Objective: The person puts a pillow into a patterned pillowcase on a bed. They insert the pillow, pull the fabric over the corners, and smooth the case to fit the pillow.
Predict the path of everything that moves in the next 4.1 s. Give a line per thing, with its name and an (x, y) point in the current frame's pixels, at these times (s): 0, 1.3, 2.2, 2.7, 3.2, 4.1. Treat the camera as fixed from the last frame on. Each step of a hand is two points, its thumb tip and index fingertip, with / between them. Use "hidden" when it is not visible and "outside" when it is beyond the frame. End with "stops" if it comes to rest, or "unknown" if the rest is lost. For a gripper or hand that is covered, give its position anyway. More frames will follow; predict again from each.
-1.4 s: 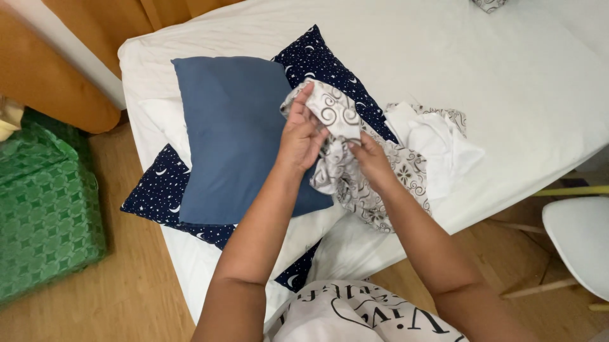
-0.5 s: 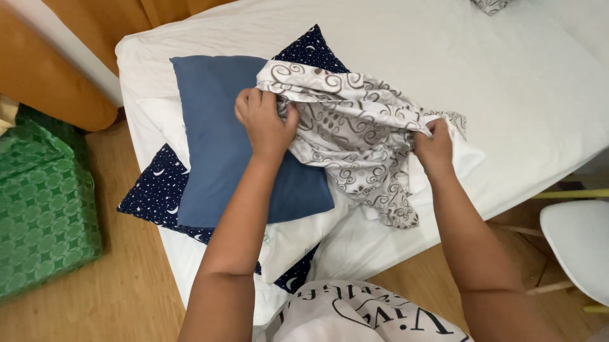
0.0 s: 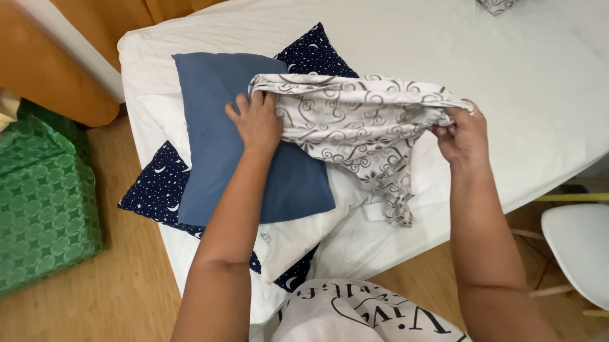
white swirl-patterned pillowcase: (360, 123) (372, 104) (369, 141) (331, 85) (354, 38) (321, 87)
plain blue pillow: (238, 141) (238, 141) (251, 141) (335, 183) (477, 152) (333, 175)
left hand: (275, 110)/(274, 92) (329, 174)/(321, 153) (300, 115)/(307, 113) (263, 76)/(272, 67) (264, 46)/(269, 27) (255, 96)/(234, 72)

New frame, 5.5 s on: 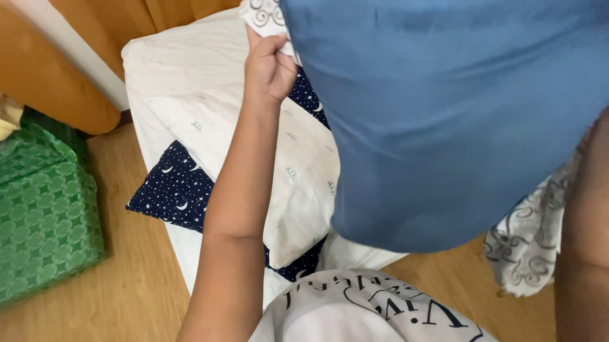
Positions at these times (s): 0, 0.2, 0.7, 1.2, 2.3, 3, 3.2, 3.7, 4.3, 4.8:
white swirl-patterned pillowcase: (523, 237) (287, 69) (251, 100) (282, 109) (313, 111) (355, 99) (381, 62) (344, 86) (340, 95) (335, 106)
plain blue pillow: hidden (411, 160) (354, 188) (344, 197) (360, 183) (382, 180) (387, 150) (362, 172) (366, 174) (362, 180)
left hand: (278, 39)/(255, 0) (195, 12)/outside (287, 76)/(288, 61) (354, 81)/(352, 74) (269, 153)/(274, 149) (291, 136)/(292, 135) (298, 109)/(307, 101) (300, 112)/(282, 102) (290, 134)/(285, 126) (295, 165)/(291, 153)

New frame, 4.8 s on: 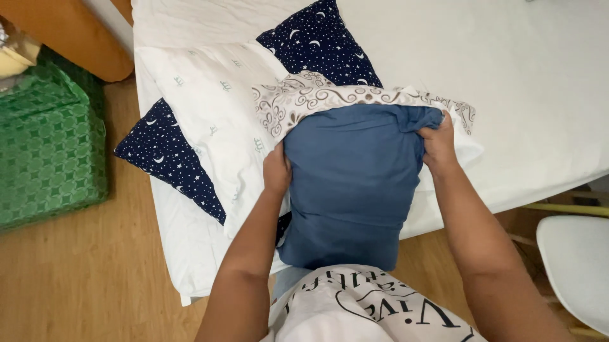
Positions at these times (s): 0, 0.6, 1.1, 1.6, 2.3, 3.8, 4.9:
white swirl-patterned pillowcase: (333, 97) (339, 92) (343, 94) (332, 96) (304, 101) (333, 113) (313, 113)
plain blue pillow: (350, 181) (349, 179) (357, 182) (349, 184) (342, 192) (341, 197) (341, 202)
left hand: (284, 154)/(282, 141) (280, 119)/(275, 115) (319, 132)/(306, 112) (308, 136)/(308, 132) (336, 112)/(337, 86) (413, 156)/(407, 153) (377, 120)/(379, 110)
right hand: (411, 125)/(423, 106) (436, 112)/(426, 108) (449, 111)/(450, 109) (406, 118)/(415, 107) (402, 122)/(396, 116) (373, 133)/(375, 126) (370, 160)/(373, 139)

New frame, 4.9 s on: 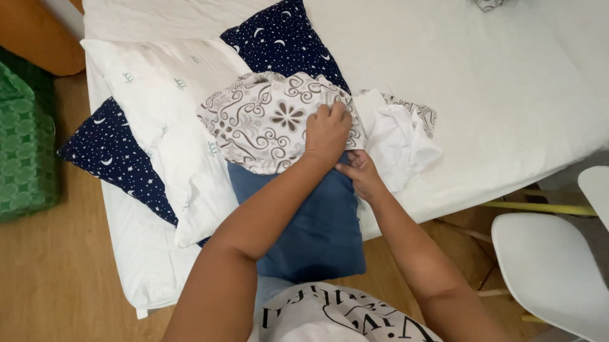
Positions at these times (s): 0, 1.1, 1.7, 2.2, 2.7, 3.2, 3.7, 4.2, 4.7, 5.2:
white swirl-patterned pillowcase: (279, 119) (303, 106) (313, 107) (325, 102) (339, 116) (348, 113) (340, 120) (348, 115) (307, 113) (317, 113)
plain blue pillow: (309, 209) (315, 190) (317, 189) (318, 190) (323, 194) (323, 195) (324, 195) (328, 197) (320, 205) (322, 205)
left hand: (342, 126)/(344, 116) (280, 158)/(280, 142) (271, 132)/(274, 119) (289, 128)/(286, 115) (265, 105)/(267, 96) (299, 141)/(289, 123) (270, 112)/(271, 105) (297, 130)/(301, 116) (359, 156)/(352, 134) (347, 137)/(348, 121)
right hand: (337, 166)/(340, 144) (367, 110)/(371, 102) (383, 129)/(385, 117) (398, 99)/(399, 101) (399, 154)/(411, 142) (416, 124)/(420, 128) (404, 155)/(413, 152) (415, 144)/(409, 140) (367, 133)/(362, 125) (394, 141)/(396, 136)

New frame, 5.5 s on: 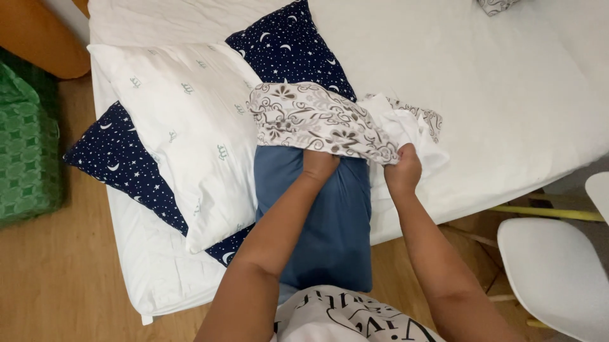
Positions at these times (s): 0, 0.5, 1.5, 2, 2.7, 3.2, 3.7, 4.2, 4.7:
white swirl-patterned pillowcase: (319, 121) (309, 117) (330, 120) (331, 130) (333, 140) (340, 139) (331, 144) (338, 141) (327, 135)
left hand: (337, 146)/(337, 129) (325, 139)/(320, 123) (291, 137)/(292, 116) (295, 156)/(289, 135) (282, 173)/(295, 164) (298, 171)/(298, 152) (281, 156)/(281, 136) (291, 173)/(292, 160) (286, 161)/(282, 135)
right hand: (386, 158)/(395, 153) (367, 151)/(366, 146) (382, 146)/(381, 130) (374, 171)/(375, 155) (371, 181)/(368, 179) (373, 180)/(378, 166) (362, 198)/(356, 185) (368, 179)/(374, 167) (367, 176)/(362, 159)

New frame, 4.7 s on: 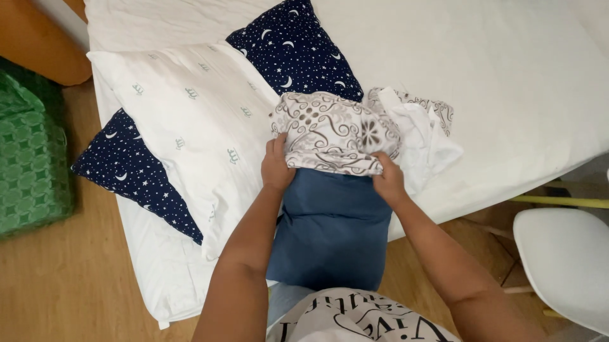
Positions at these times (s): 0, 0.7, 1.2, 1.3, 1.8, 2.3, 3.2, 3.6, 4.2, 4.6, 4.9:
white swirl-patterned pillowcase: (333, 133) (335, 133) (335, 129) (333, 129) (335, 126) (330, 118) (348, 125) (355, 124) (341, 123) (344, 128) (349, 126)
plain blue pillow: (333, 214) (334, 219) (335, 216) (338, 217) (342, 216) (344, 211) (345, 214) (340, 217) (344, 223) (339, 225) (335, 215)
left hand: (293, 162)/(287, 136) (307, 181)/(308, 167) (308, 173)/(309, 147) (326, 172)/(327, 144) (347, 155)/(357, 145) (345, 127)/(346, 124) (356, 159)/(365, 155) (351, 159)/(364, 152) (378, 160)/(393, 140) (353, 176)/(358, 173) (312, 140)/(316, 136)
right hand: (376, 173)/(369, 156) (393, 154)/(392, 145) (379, 147)/(388, 146) (373, 145)/(381, 143) (389, 164)/(389, 151) (380, 144)/(391, 135) (395, 150)/(407, 152) (388, 171)/(397, 160) (384, 163)/(390, 149) (382, 181)/(384, 176) (380, 181)/(385, 165)

